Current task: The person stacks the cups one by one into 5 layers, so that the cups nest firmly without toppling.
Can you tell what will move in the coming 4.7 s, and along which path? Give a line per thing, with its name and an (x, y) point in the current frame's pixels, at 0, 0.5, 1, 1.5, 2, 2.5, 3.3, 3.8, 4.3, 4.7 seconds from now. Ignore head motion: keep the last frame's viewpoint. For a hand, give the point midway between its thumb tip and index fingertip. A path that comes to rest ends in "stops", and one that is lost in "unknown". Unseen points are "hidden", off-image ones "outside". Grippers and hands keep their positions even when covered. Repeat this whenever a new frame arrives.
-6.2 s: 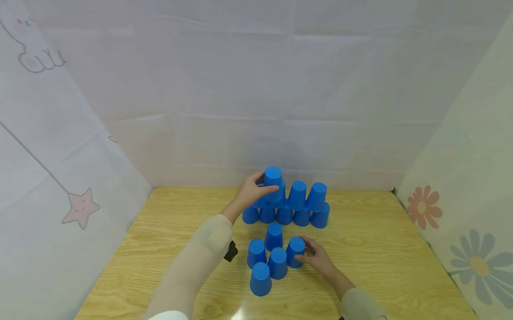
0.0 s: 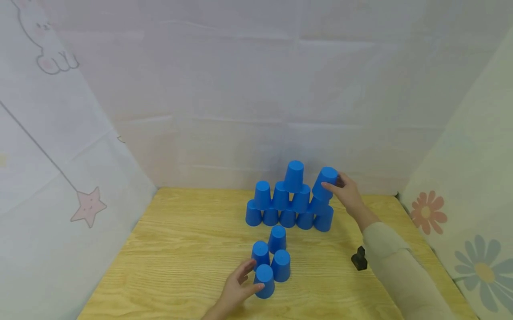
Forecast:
blue plastic cup: (265, 281) (265, 281) (264, 281) (265, 282) (265, 281) (260, 277) (252, 244) (249, 224) (248, 198) (253, 186)
left hand: (252, 270) (255, 272) (260, 274) (261, 277) (262, 276) (257, 271) (246, 240) (242, 220) (242, 194) (246, 182)
right hand: (320, 177) (315, 174) (312, 174) (313, 174) (315, 175) (321, 179) (328, 191) (324, 203) (317, 217) (307, 229)

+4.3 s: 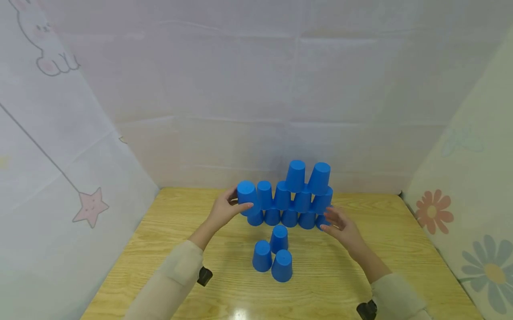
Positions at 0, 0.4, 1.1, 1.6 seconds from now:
blue plastic cup: (248, 198) (253, 186) (262, 170) hidden
left hand: (242, 194) (247, 182) (257, 166) unknown
right hand: (318, 217) (309, 229) (287, 251) unknown

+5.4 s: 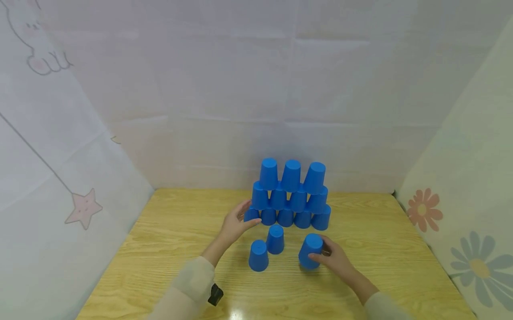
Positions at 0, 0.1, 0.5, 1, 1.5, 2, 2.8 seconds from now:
blue plastic cup: (310, 252) (312, 249) (313, 240) (310, 224) (311, 204) (313, 189) (317, 161)
left hand: (249, 209) (248, 214) (249, 234) (253, 246) (254, 248) stops
right hand: (304, 244) (305, 242) (307, 233) (303, 218) (307, 197) (309, 181) (311, 156)

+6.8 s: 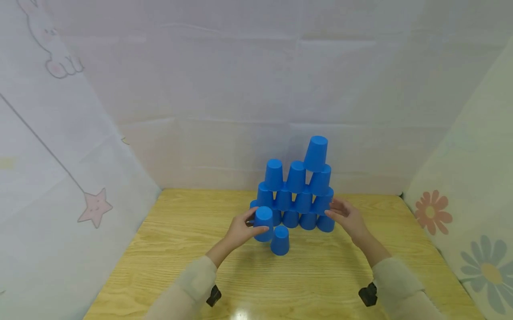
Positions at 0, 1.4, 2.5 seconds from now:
blue plastic cup: hidden (270, 188) (280, 167)

